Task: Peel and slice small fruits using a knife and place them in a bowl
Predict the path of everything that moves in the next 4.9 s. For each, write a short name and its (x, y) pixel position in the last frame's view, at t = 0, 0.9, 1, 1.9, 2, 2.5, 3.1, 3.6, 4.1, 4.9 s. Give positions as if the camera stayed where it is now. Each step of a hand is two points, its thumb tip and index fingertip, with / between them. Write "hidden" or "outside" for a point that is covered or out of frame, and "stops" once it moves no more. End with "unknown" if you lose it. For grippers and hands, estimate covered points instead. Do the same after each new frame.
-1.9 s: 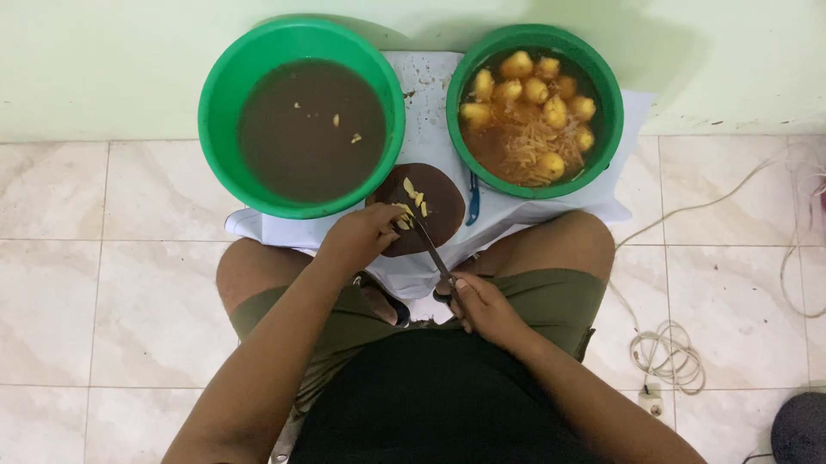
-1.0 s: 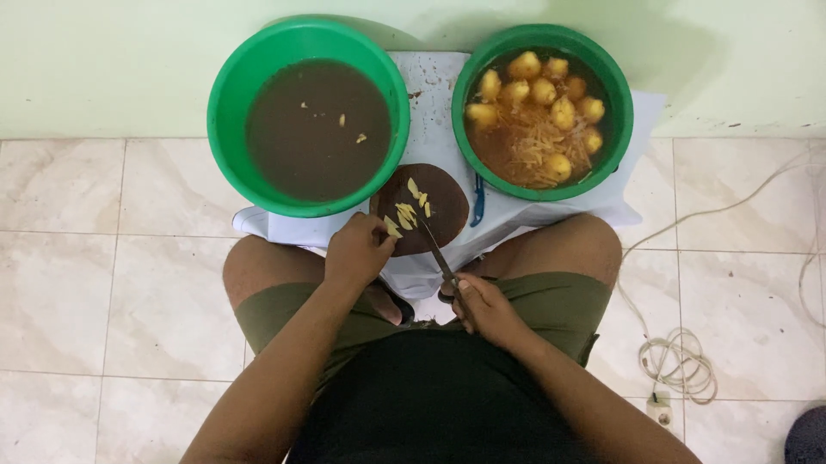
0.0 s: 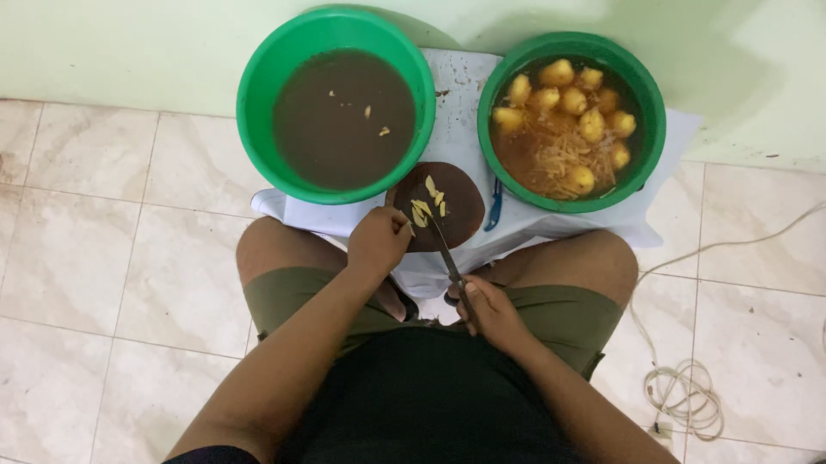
large knife with wooden handle: (449, 262) (436, 260) (436, 259) (435, 259) (435, 259) (440, 264) (463, 264) stops
left hand: (404, 227)/(402, 225) (397, 221)/(394, 221) (397, 223)/(394, 222) (394, 219)/(393, 219) (394, 220)/(394, 219) (395, 218)/(395, 219) (416, 226)/(406, 209) (417, 226)/(413, 214) (420, 219)/(413, 209) (423, 220)/(425, 218)
right hand: (472, 285)/(451, 280) (451, 275)/(435, 269) (452, 273)/(438, 269) (453, 276)/(441, 270) (452, 274)/(439, 271) (457, 281)/(445, 276) (485, 287)/(465, 284) stops

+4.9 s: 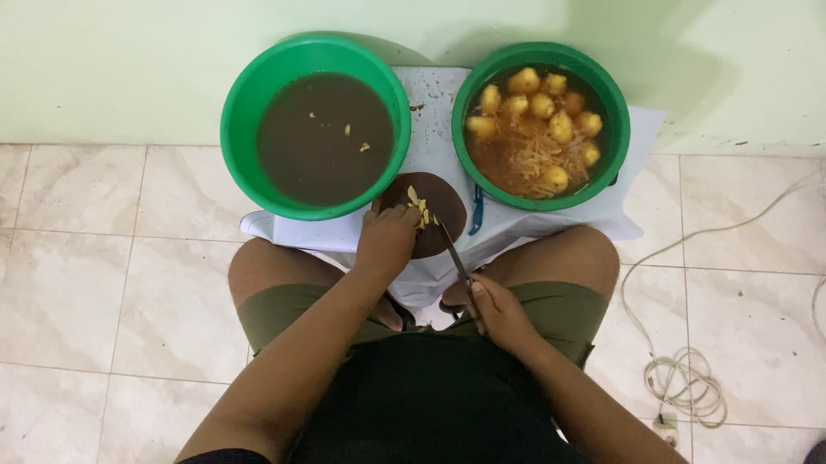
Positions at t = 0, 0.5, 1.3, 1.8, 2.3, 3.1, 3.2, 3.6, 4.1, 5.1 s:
large knife with wooden handle: (460, 264) (421, 270) (440, 268) (437, 265) (455, 274) (500, 279) (491, 264) (480, 234) (472, 239) (531, 193)
round dark wooden cutting board: (421, 215) (421, 215) (421, 215) (421, 215) (421, 215) (421, 215) (415, 223) (416, 225) (415, 231) (468, 194)
bunch of pale yellow fruit slices: (418, 208) (418, 205) (418, 205) (418, 205) (418, 205) (418, 205) (413, 212) (416, 213) (422, 213) (506, 144)
small pale yellow fruit piece: hidden (391, 226) (408, 230) (405, 227) (411, 226) (409, 226) (408, 226) (408, 227) (415, 230) hidden
left hand: (411, 225)/(413, 223) (353, 235)/(352, 222) (401, 238)/(397, 226) (402, 237)/(397, 227) (408, 238)/(404, 222) (399, 251)/(389, 220) (388, 247)/(369, 217) (391, 234)/(372, 232) (406, 237)/(392, 235) (464, 200)/(449, 200)
right hand: (477, 285)/(458, 280) (442, 282)/(425, 284) (454, 285)/(438, 280) (444, 281)/(435, 275) (474, 293)/(457, 297) (507, 301)/(501, 283) (498, 303)/(497, 277) (478, 249)/(480, 227) (473, 253)/(470, 232) (568, 233)/(557, 210)

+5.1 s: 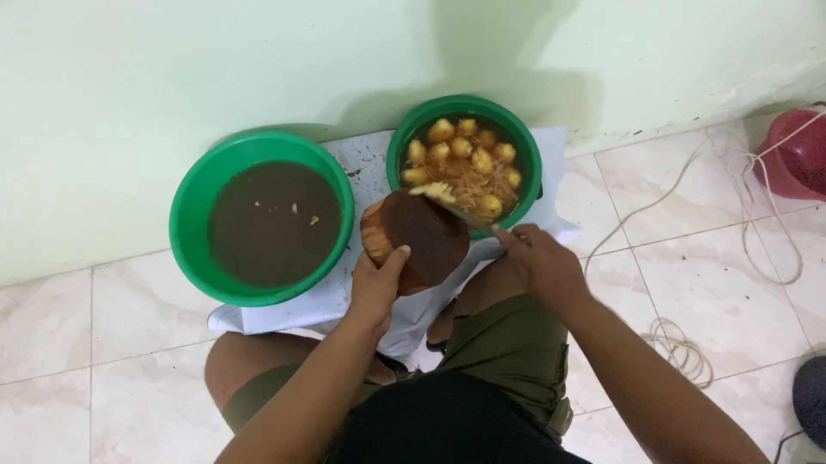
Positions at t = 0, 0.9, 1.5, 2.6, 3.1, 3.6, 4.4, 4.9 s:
large knife with wooden handle: (475, 223) (448, 298) (455, 267) (403, 267) (403, 267) (403, 267) (403, 267) (409, 275)
round dark wooden cutting board: (416, 241) (389, 298) (380, 301) (389, 266) stops
left hand: (412, 247)/(401, 249) (367, 319)/(369, 308) (362, 319)/(363, 314) unknown
right hand: (511, 252)/(496, 235) (480, 336)/(468, 301) (478, 311)/(473, 279) (543, 233)/(547, 213) (529, 213)/(550, 186) (534, 209)/(553, 185) (538, 215)/(554, 201) (420, 307)/(432, 291)

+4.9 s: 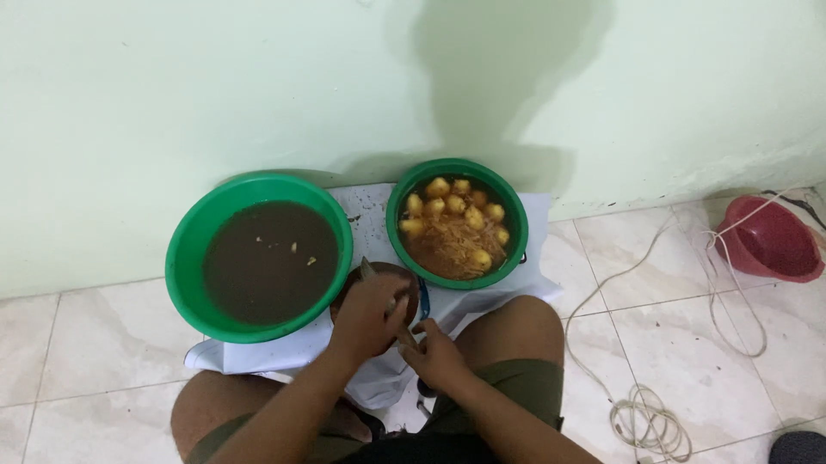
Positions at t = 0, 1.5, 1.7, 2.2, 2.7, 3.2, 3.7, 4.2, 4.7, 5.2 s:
large knife with wooden handle: (394, 316) (522, 257) (520, 260) stops
handful of soaked fruit strips: (456, 245) (466, 263) (466, 265) (469, 261) (466, 265) (465, 267) (413, 255) (413, 258) (415, 258) (451, 249)
left hand: (404, 303)/(404, 290) (454, 255)/(459, 224) (451, 245)/(449, 244) (472, 280)/(466, 248) (450, 271)/(449, 258) (450, 262)/(447, 258) (455, 267)/(461, 238) (466, 281)/(460, 249) (462, 265)/(470, 256) (443, 260)/(449, 233)
right hand: (405, 350)/(417, 334) (526, 300)/(533, 284) (525, 300)/(531, 286) (523, 301)/(528, 285) (522, 301)/(528, 285) (521, 301)/(528, 285) (519, 302)/(527, 286) (520, 303)/(528, 287) (521, 301)/(529, 284) (519, 293)/(525, 282)

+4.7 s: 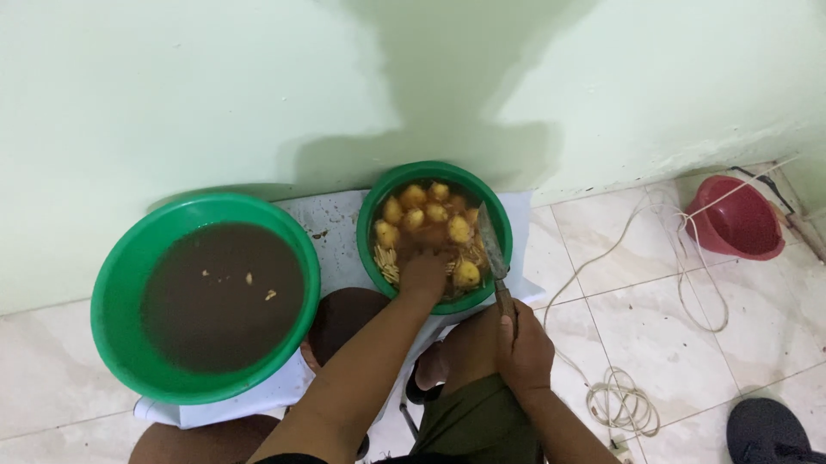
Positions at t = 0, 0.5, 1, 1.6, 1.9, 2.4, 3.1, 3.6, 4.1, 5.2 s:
handful of soaked fruit strips: (388, 264) (431, 258) (429, 254) (441, 249) (441, 244) (442, 234) (453, 243) (444, 253) (452, 258) (458, 233)
left hand: (440, 270)/(448, 259) (419, 271)/(425, 239) (418, 274)/(402, 249) (418, 263)/(421, 239) (429, 243)/(416, 224) (429, 229)/(423, 216) (435, 278)/(441, 224) (426, 271)/(434, 242) (439, 254)/(422, 244) (445, 242)/(444, 208)

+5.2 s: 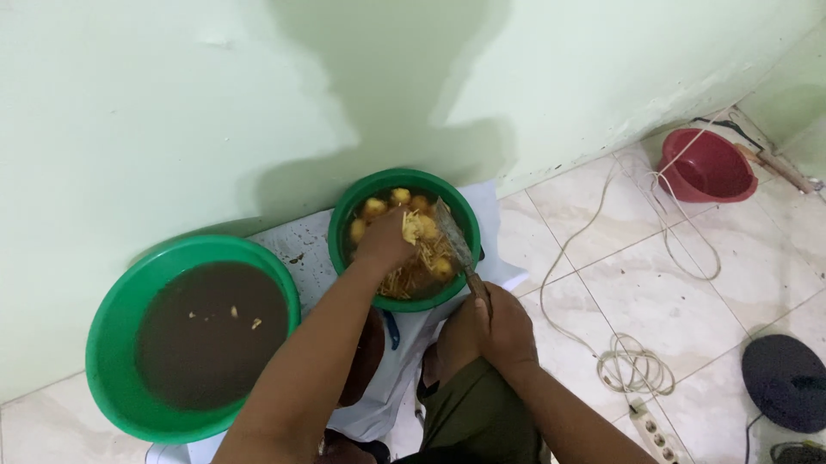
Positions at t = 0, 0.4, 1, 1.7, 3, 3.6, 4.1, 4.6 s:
handful of soaked fruit strips: (413, 233) (416, 251) (396, 250) (413, 265) (373, 274) stops
whole peeled yellow fruit: (441, 267) (441, 267) (441, 267) (441, 267) hidden (425, 234) (401, 232) (413, 253)
left hand: (411, 244)/(405, 213) (401, 263)/(403, 228) (434, 287)/(413, 264) (402, 275)/(398, 285) (459, 252)/(455, 247) (436, 246)/(428, 221) (413, 242)/(405, 221) (415, 266)/(408, 238)

